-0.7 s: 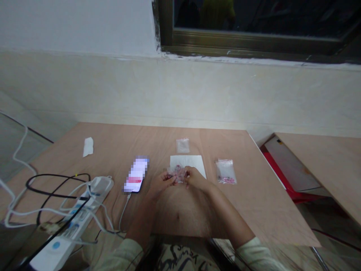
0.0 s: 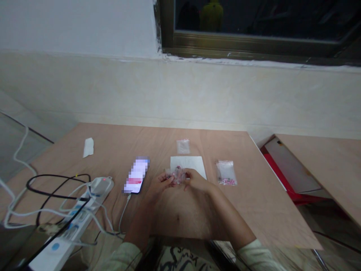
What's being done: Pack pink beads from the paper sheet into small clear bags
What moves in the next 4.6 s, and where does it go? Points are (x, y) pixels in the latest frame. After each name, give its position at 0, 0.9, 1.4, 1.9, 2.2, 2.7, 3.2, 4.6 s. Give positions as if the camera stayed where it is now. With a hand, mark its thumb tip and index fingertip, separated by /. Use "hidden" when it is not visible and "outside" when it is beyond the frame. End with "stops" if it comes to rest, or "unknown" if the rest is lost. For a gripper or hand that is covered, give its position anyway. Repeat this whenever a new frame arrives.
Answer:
small clear bag with pink beads: (177, 175) (162, 176) (163, 173) (179, 173) (178, 176) (178, 176) (179, 177) (181, 178)
left hand: (175, 177)/(175, 178) (166, 175)/(167, 171) (165, 172)/(169, 168) (168, 172)/(170, 168) (173, 170)/(174, 171) (172, 173)/(173, 174) (176, 175)/(177, 178) (175, 174)/(175, 178)
right hand: (180, 182)/(177, 180) (185, 170)/(186, 170) (185, 171)/(184, 168) (186, 168)/(187, 171) (185, 170)/(186, 173) (183, 172)/(182, 173) (180, 173)/(179, 176) (187, 171)/(188, 177)

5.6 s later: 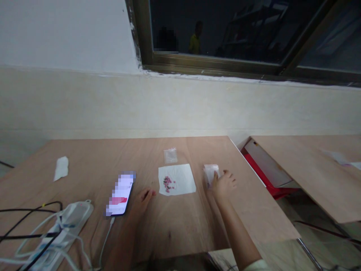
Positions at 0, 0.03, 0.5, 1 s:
small empty clear bag: (170, 156) (170, 156) (170, 155) (184, 171)
left hand: (152, 190)/(154, 195) (153, 190)/(154, 195) (153, 191)/(155, 195) (157, 188)/(159, 184)
right hand: (217, 172)/(223, 170) (216, 170)/(222, 169) (171, 161)/(169, 163) (187, 167)/(184, 171)

